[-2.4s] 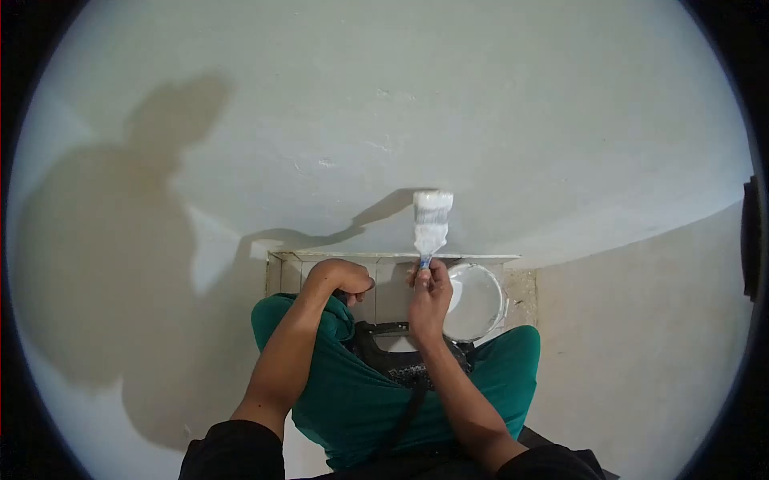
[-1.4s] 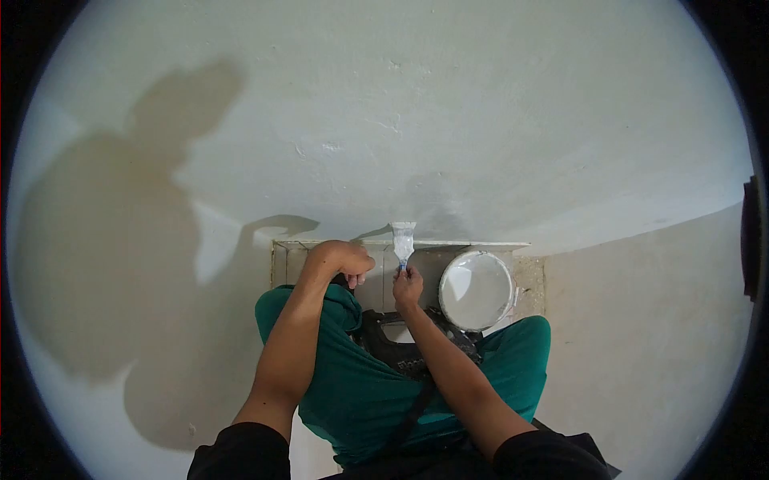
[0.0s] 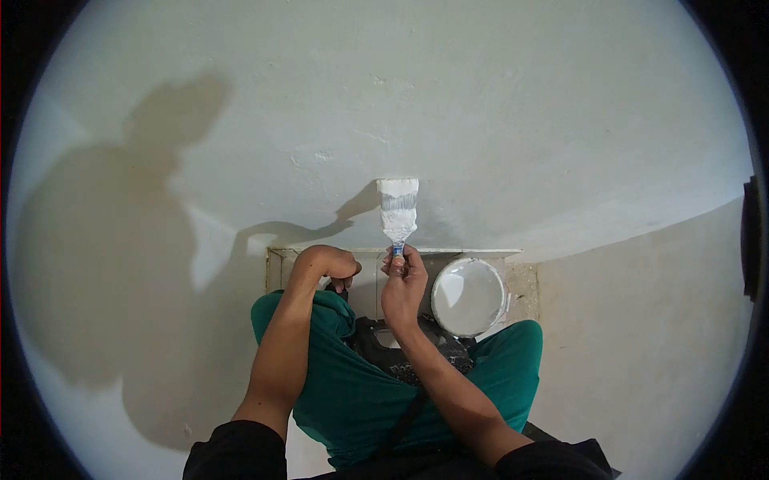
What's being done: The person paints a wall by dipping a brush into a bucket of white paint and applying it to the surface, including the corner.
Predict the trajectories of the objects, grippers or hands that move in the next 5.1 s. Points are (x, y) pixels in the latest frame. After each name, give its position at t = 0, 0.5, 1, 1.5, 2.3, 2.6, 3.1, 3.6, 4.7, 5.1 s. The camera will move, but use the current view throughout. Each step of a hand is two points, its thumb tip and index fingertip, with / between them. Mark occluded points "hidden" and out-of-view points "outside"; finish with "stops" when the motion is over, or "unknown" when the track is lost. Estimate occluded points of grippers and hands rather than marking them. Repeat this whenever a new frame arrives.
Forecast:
white-coated paintbrush with blue handle: (399, 226) (409, 235) (403, 251) (412, 204) (456, 233) (481, 187) (441, 240) (452, 235) (473, 201) (432, 244)
left hand: (351, 273)/(347, 287) (349, 272)/(345, 285) (351, 270)/(349, 283) (353, 270)/(351, 282) (360, 268)/(354, 279) (359, 268)/(356, 280) (359, 269)/(357, 280) (364, 273)/(360, 284) (382, 287)/(377, 295) (375, 285)/(370, 293)
right hand: (397, 254)/(390, 254) (407, 267)/(400, 263) (405, 286)/(397, 284) (409, 246)/(402, 242) (451, 291)/(455, 270) (469, 248)/(490, 226) (430, 286)/(446, 272) (442, 276)/(452, 265) (462, 267)/(478, 249) (421, 291)/(431, 279)

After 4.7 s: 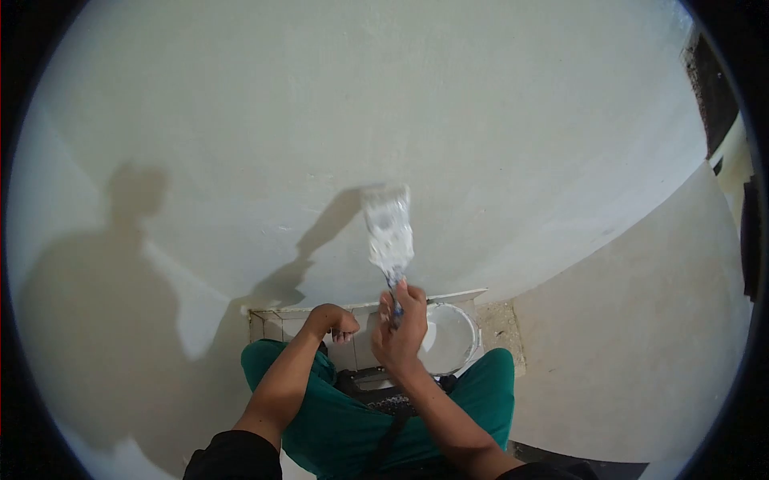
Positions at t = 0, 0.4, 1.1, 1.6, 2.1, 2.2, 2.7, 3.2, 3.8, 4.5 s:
white-coated paintbrush with blue handle: (392, 251) (379, 290) (406, 275) (392, 254) (450, 235) (446, 232) (459, 252) (449, 263) (467, 255) (476, 251)
left hand: (350, 333)/(346, 341) (344, 333)/(341, 341) (346, 330)/(342, 339) (352, 335)/(348, 344) (409, 336)/(410, 335) (417, 342)/(418, 339) (430, 337)/(435, 324) (439, 318)/(438, 314) (443, 311)/(435, 314) (448, 320)/(444, 318)
right hand: (392, 300)/(399, 285) (376, 328)/(382, 318) (403, 315)/(407, 303) (390, 299)/(396, 283) (439, 281)/(448, 270) (439, 274)/(445, 265) (450, 298)/(463, 285) (449, 307)/(453, 296) (464, 293)/(470, 282) (471, 287)/(477, 277)

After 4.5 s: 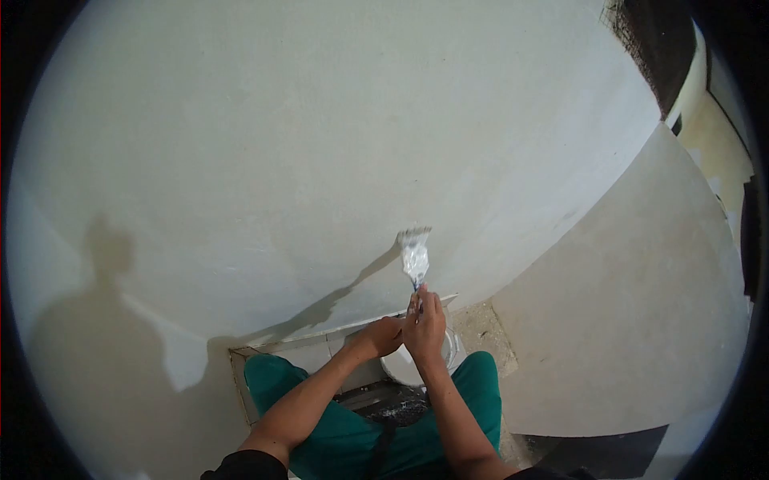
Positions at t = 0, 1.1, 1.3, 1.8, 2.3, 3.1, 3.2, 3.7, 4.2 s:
white-coated paintbrush with blue handle: (416, 264) (434, 285) (436, 251) (422, 295) (410, 285) (332, 299) (333, 312) (314, 283) (300, 311)
left hand: (406, 333)/(403, 332) (400, 340)/(396, 340) (392, 345)/(385, 346) (387, 349)/(377, 350) (393, 350)/(384, 351) (338, 373)/(342, 368) (331, 374)/(332, 372) (324, 365)/(322, 374) (315, 372)/(313, 378)
right hand: (416, 300)/(421, 289) (436, 315)/(436, 315) (438, 288)/(441, 283) (425, 324)/(428, 319) (411, 312)/(415, 311) (341, 331)/(342, 322) (345, 345)/(347, 336) (317, 318)/(321, 313) (309, 347)/(312, 335)

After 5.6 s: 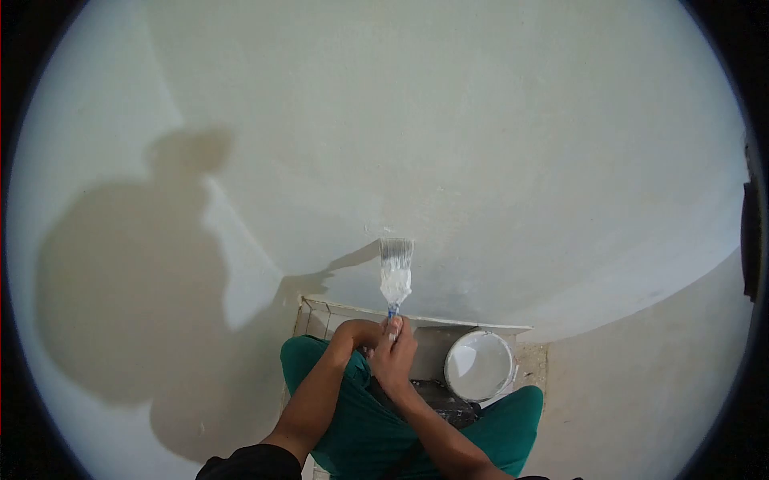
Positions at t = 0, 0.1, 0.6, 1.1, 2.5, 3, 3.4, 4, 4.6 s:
white-coated paintbrush with blue handle: (395, 287) (395, 287) (377, 268) (426, 246) (427, 275) (450, 262) (437, 276) (484, 351) (467, 360)
left hand: (388, 344)/(382, 348) (388, 345)/(380, 348) (376, 328)/(374, 334) (386, 352)/(381, 354) (392, 351)/(389, 354) (399, 352)/(392, 356) (397, 354)/(389, 360) (430, 358)/(418, 364) (449, 346)/(438, 349)
right hand: (394, 320)/(388, 326) (393, 325)/(386, 329) (378, 300)/(369, 310) (425, 291)/(431, 281) (418, 304)/(416, 310) (457, 308)/(455, 303) (434, 308)/(431, 315) (485, 362)/(487, 370) (468, 366)/(467, 372)

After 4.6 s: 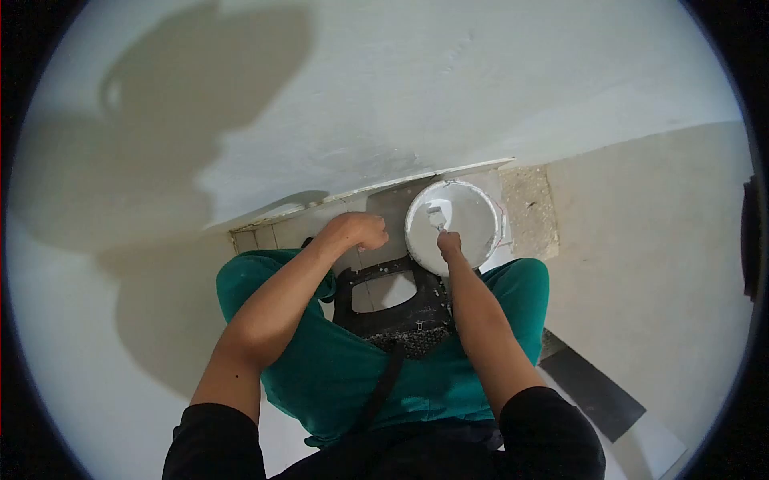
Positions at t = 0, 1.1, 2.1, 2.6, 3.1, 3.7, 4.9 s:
white-coated paintbrush with blue handle: (437, 221) (439, 213) (337, 219) (336, 215) (344, 222) (335, 223) (355, 205)
left hand: (375, 240)/(363, 246) (377, 237)/(363, 245) (310, 273)/(309, 282) (307, 274)/(307, 282) (310, 273)/(308, 282) (310, 272)/(308, 282) (311, 265)/(312, 275)
right hand: (441, 229)/(443, 236) (441, 230)/(435, 233) (340, 236)/(339, 242) (347, 235)/(345, 237) (348, 244)/(345, 246) (343, 252)/(339, 256) (356, 221)/(354, 225)

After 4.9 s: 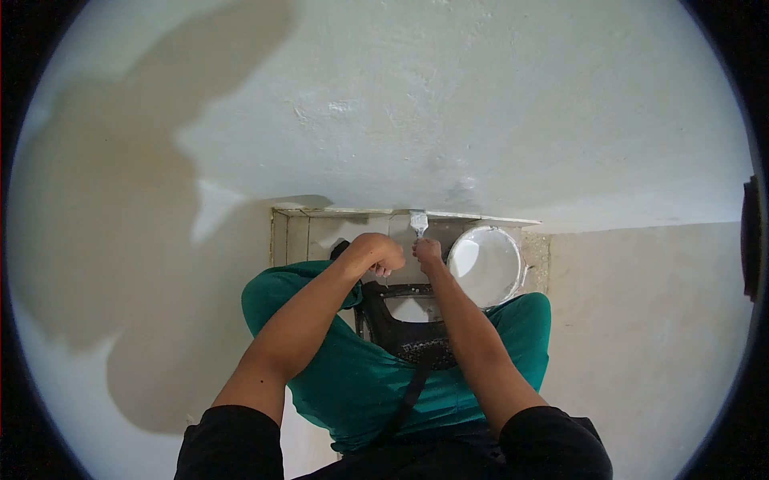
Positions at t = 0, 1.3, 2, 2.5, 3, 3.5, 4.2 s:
white-coated paintbrush with blue handle: (419, 224) (465, 267) (474, 260) (480, 253) (406, 239) (412, 223) (402, 223)
left hand: (390, 265)/(383, 275) (459, 262)/(446, 269) (453, 257)/(443, 266) (419, 265)/(411, 274) (387, 269)/(382, 280) (388, 271)/(384, 281) (382, 266)/(377, 277)
right hand: (417, 238)/(413, 242) (465, 277)/(469, 278) (471, 272)/(467, 278) (471, 268)/(465, 269) (402, 261)/(398, 264) (407, 245)/(403, 248) (401, 259)/(400, 255)

